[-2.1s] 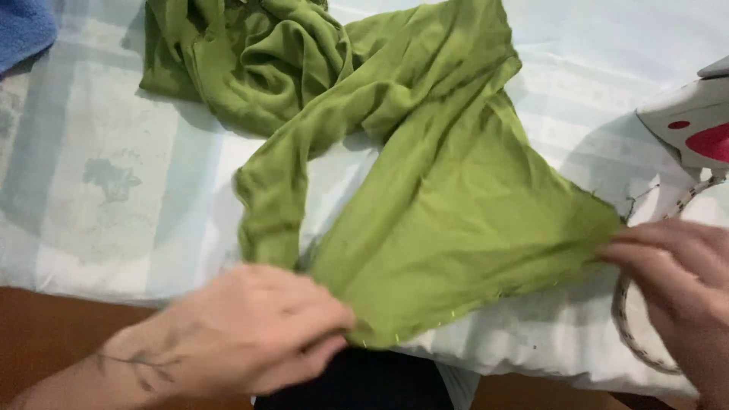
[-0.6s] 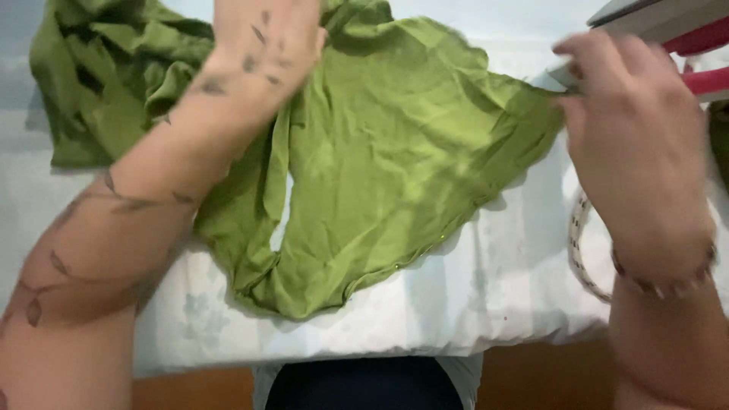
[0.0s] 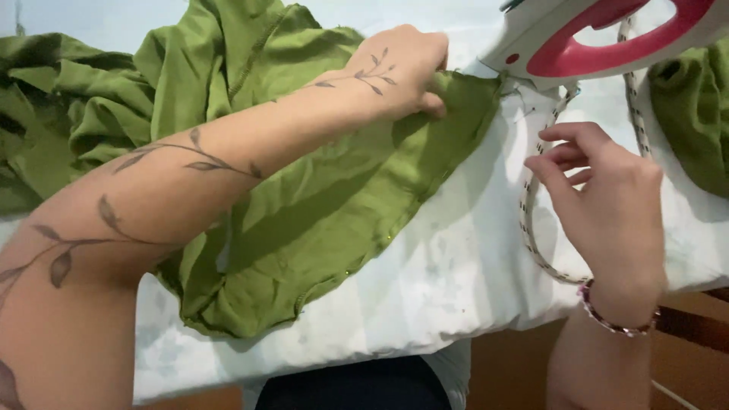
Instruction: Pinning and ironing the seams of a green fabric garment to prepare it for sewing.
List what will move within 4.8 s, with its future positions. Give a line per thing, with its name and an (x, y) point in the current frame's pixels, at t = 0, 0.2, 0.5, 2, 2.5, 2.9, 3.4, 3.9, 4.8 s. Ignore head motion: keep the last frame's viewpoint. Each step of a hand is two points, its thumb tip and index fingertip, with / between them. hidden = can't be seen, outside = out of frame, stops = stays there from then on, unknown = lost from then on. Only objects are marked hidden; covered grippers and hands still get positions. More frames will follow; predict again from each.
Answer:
green fabric garment: (290, 188) (283, 186) (259, 118) (259, 118) (259, 118) (259, 118) (259, 118) (259, 118) (291, 156)
small bunch of sewing pins: (527, 110) (527, 110) (523, 116) hidden hidden hidden hidden (505, 224) (493, 245)
left hand: (445, 118)/(428, 72) (424, 110)/(409, 98) (451, 112)/(425, 89) (283, 185)/(275, 174) (281, 176)/(274, 174) (282, 175)/(275, 171) (285, 183)/(282, 176) (290, 280)/(287, 262) (201, 337)/(186, 325)
right hand: (532, 161)/(544, 142) (547, 134)/(546, 125) (533, 129)/(527, 116) unknown

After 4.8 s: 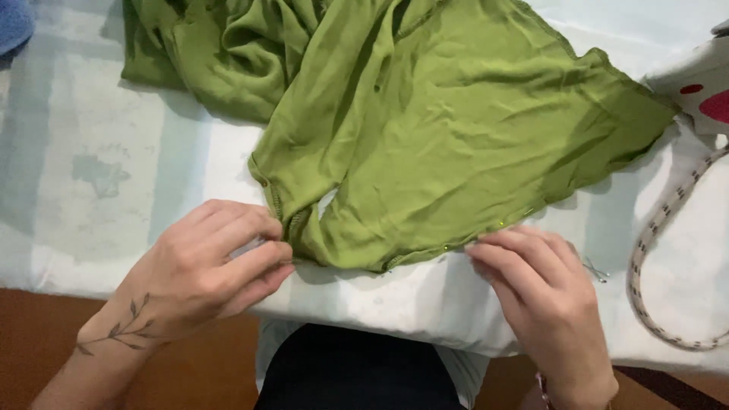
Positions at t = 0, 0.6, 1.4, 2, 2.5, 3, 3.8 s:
green fabric garment: (393, 120) (400, 128) (389, 125) (385, 137) (389, 102) (364, 108) (380, 106)
left hand: (295, 265)/(287, 248) (294, 287)/(268, 295) (321, 230)/(286, 189) (333, 210)/(286, 207) (321, 146)/(293, 130) (268, 178)/(237, 109) (270, 227)/(284, 207)
right hand: (481, 260)/(480, 248) (477, 246)/(476, 240) (455, 79)/outside (497, 80)/(482, 49) (573, 50)/(538, 16) (538, 89)/outside (598, 176)/(591, 164)

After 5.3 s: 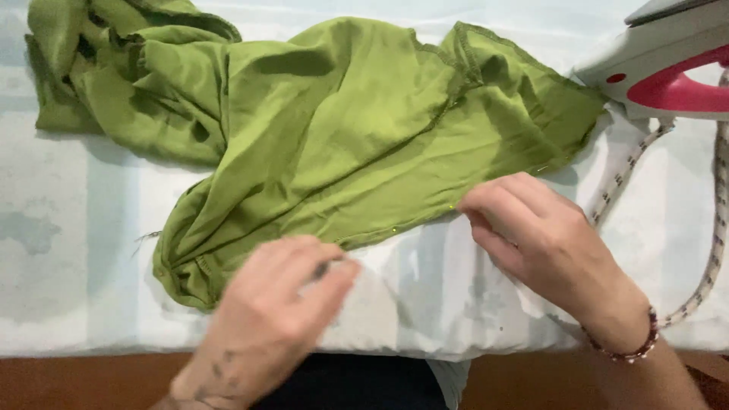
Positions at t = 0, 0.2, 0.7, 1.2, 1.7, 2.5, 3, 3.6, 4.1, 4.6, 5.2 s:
white and pink steam iron: (666, 66) (666, 66) (666, 66) (666, 66) (666, 66) (666, 66) (666, 66) (682, 68) (634, 275) (570, 303) (541, 298)
left hand: (348, 291)/(352, 265) (422, 315)/(425, 266) (436, 321)/(429, 237) (446, 317)/(447, 230) (468, 315)/(448, 217) (471, 312)/(449, 220) (470, 305)/(448, 219) (466, 302)/(444, 219) (452, 285)/(432, 219) (412, 270)/(418, 223) (330, 259)/(359, 235)
right hand: (474, 216)/(470, 209) (466, 212)/(461, 205) (454, 217)/(456, 210) (453, 228)/(463, 214) (575, 267)/(583, 273) (566, 155)/(569, 160) (576, 143)/(587, 133) outside (637, 314)/(679, 284) (564, 316)/(613, 312) (534, 299)/(580, 300)

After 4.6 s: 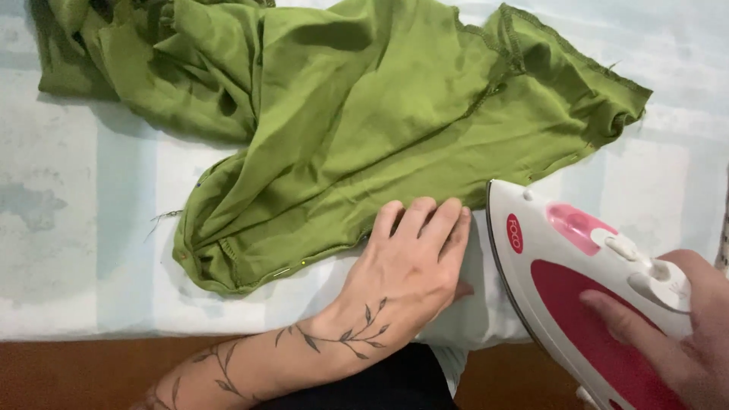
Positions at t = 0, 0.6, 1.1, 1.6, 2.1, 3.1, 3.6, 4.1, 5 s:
white and pink steam iron: (598, 290) (570, 285) (544, 274) (524, 276) (516, 267) (526, 256) (534, 254) (523, 259) (523, 259)
left hand: (450, 255)/(462, 207) (370, 241)/(403, 217) (323, 252)/(381, 232) (341, 234)/(370, 238) (337, 249)/(364, 226) (347, 271)/(349, 240) (286, 286)/(288, 262) (237, 274)/(271, 272) (292, 250)/(297, 254)
right hand: (591, 303)/(638, 300) (562, 286)/(606, 288) (541, 279)/(594, 284) (532, 307)/(575, 301) (516, 291)/(568, 278) (506, 258)/(575, 240) (518, 241)/(580, 196) (506, 332)/(549, 263) (356, 253)/(361, 236)

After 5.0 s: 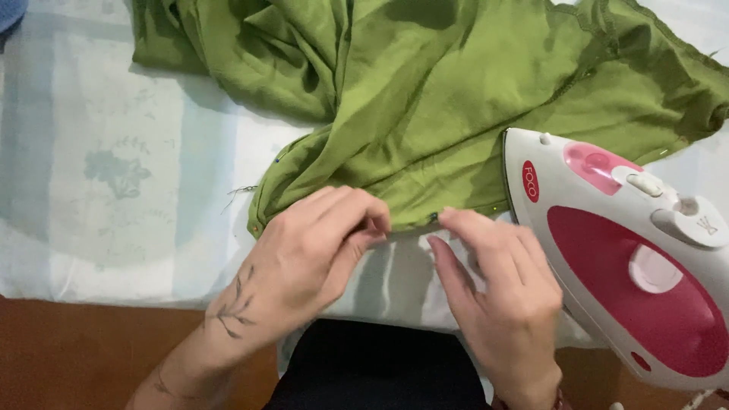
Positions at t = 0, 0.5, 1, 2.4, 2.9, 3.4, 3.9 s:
left hand: (374, 229)/(380, 233) (416, 212)/(420, 212) (419, 213)/(424, 218) (343, 242)/(390, 235) (333, 241)/(391, 243) (338, 243)/(388, 244) (354, 255)/(378, 239)
right hand: (436, 237)/(446, 219) (448, 215)/(444, 201) (449, 219)/(448, 212) (483, 259)/(468, 249) outside (676, 174)/(658, 149) (464, 232)/(453, 227)

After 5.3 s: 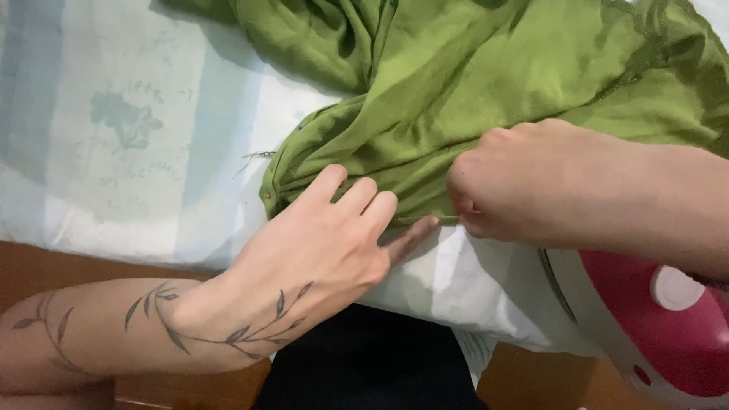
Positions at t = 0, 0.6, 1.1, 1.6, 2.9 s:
green fabric garment: (461, 91) (461, 91) (461, 91) (461, 91) (447, 98)
white and pink steam iron: (649, 296) (649, 296) (647, 262) (599, 322) (526, 280)
left hand: (377, 239)/(441, 207) (375, 246)/(441, 206) (377, 223)/(429, 216) (386, 225)/(440, 216) (324, 207)/(352, 219)
right hand: (480, 210)/(511, 221) (488, 198)/(525, 205) (624, 258)/(670, 164) (582, 340)/(604, 237) (519, 326)/(506, 234)

